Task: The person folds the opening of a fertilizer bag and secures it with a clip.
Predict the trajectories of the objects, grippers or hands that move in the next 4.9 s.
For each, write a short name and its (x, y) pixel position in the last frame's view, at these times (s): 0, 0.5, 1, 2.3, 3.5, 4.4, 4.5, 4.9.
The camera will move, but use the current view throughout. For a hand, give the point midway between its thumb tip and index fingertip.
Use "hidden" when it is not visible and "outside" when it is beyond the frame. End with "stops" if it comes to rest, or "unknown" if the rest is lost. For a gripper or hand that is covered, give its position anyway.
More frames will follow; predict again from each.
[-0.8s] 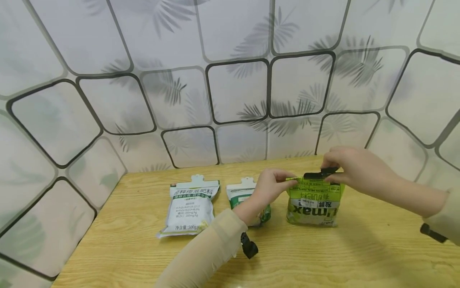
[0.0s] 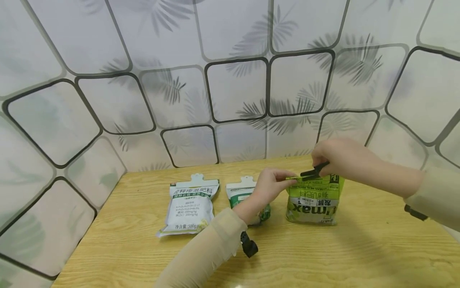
left hand: (298, 179) (293, 177) (291, 176) (294, 179) (289, 176) stops
right hand: (318, 175) (309, 172) (307, 172) (309, 175) (304, 173) (314, 174) (315, 174) (321, 178)

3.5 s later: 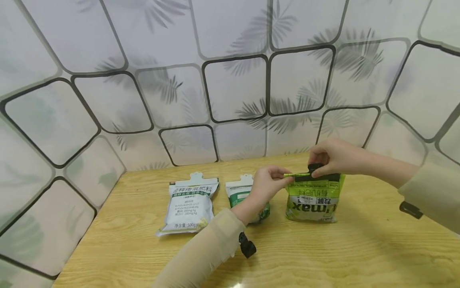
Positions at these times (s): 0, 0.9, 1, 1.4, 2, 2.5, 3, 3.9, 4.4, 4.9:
black bag clip: (316, 174) (316, 173) (316, 173) (316, 173) (316, 172) (311, 168) (308, 166) (301, 166) stops
left hand: (293, 176) (293, 176) (293, 176) (292, 176) (291, 176) (288, 175) (285, 176) (283, 180) stops
right hand: (309, 173) (318, 174) (320, 174) (326, 177) (332, 182) (327, 187) (325, 184) (323, 178) (324, 179) unknown

